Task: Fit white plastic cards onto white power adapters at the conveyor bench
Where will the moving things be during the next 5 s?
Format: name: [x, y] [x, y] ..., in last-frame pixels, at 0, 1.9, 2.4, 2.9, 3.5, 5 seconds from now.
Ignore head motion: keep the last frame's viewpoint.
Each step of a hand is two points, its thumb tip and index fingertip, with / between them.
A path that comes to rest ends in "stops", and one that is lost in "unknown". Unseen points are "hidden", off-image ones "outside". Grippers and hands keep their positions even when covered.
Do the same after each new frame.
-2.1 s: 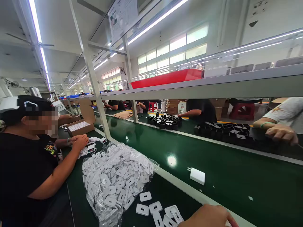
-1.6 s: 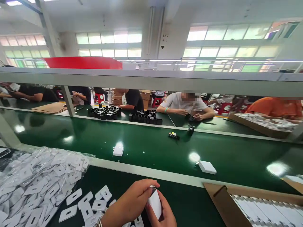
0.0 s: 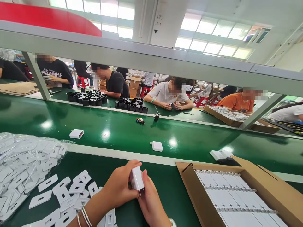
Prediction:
white power adapter: [217, 155] [217, 155] [217, 155] [217, 155] [152, 145] [127, 176]

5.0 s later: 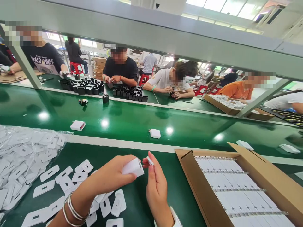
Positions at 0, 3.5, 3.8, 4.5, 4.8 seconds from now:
white power adapter: [245, 146] [200, 143] [187, 136] [110, 138] [120, 144]
right hand: [150, 166]/[146, 154] [193, 137]/[195, 136] [180, 132]/[183, 133] [124, 193]/[116, 184] [118, 206]/[118, 206]

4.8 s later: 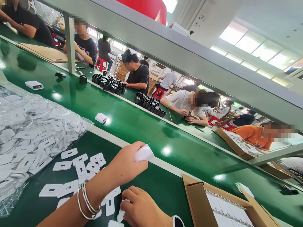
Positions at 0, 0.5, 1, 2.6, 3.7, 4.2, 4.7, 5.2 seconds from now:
white power adapter: [144, 154] [154, 170] [156, 178] [159, 186] hidden outside hidden hidden
white plastic card: [122, 213] [163, 164] [164, 176] [167, 183] hidden hidden hidden hidden
white power adapter: [245, 189] [245, 189] [245, 189] [245, 189] [245, 189] [245, 189] [245, 189] [174, 156]
left hand: [143, 163]/[149, 156] [152, 179]/[157, 172] [154, 187]/[159, 180] [159, 200]/[165, 180] unknown
right hand: [123, 213]/[124, 213] [172, 168]/[168, 166] [167, 182]/[162, 180] [166, 213]/[164, 181] unknown

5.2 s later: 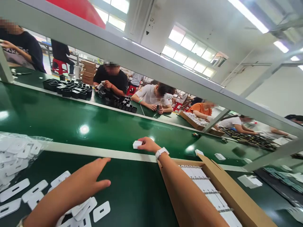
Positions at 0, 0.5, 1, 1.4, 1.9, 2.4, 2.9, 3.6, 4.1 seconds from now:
white power adapter: [138, 144] [101, 177] [100, 167] [104, 179] [107, 183] [109, 184] [119, 182] outside outside
white plastic card: [101, 211] [101, 211] [111, 196] [118, 174] [120, 176] [121, 178] hidden hidden hidden
left hand: [108, 182]/[111, 161] [104, 177]/[111, 163] [105, 171]/[111, 154] [115, 183]/[121, 179] [117, 187]/[115, 186] [120, 188]/[119, 186] [129, 181]/[131, 175] outside/[155, 195] outside/[162, 209]
right hand: [135, 149]/[136, 146] [105, 171]/[99, 172] [113, 202]/[110, 195] [116, 183]/[112, 166] [118, 184]/[113, 171] [119, 184]/[114, 173] [116, 201]/[124, 170] outside/[152, 194] outside/[170, 207]

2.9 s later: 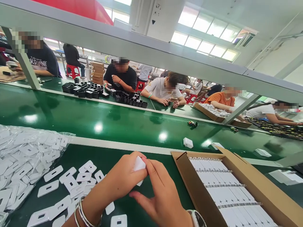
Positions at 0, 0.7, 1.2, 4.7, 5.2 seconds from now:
white power adapter: [139, 166] [164, 199] [173, 209] hidden outside
left hand: [146, 169]/[148, 165] [162, 216]/[173, 182] outside/[181, 192] unknown
right hand: [135, 187]/[141, 160] outside/[170, 180] outside/[190, 192] unknown

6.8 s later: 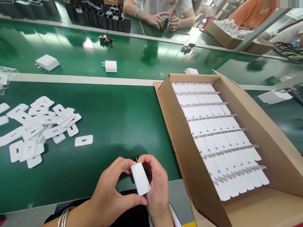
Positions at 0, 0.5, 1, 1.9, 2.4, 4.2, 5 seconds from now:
white power adapter: [141, 178] [131, 162] [129, 163] [131, 164] [129, 162] [111, 124] [103, 133]
white plastic card: hidden [136, 174] [138, 170] [148, 176] [140, 167] hidden hidden
left hand: [146, 197]/[138, 171] [131, 167]/[128, 148] [125, 165]/[126, 156] [122, 163]/[129, 160] [119, 161]/[129, 159] [112, 135]/[117, 125] [103, 144]/[104, 128]
right hand: [155, 163]/[137, 165] [133, 178]/[138, 167] [142, 173]/[139, 164] [156, 164]/[154, 163] [145, 158]/[145, 158] [135, 130]/[132, 126] [123, 161]/[117, 168]

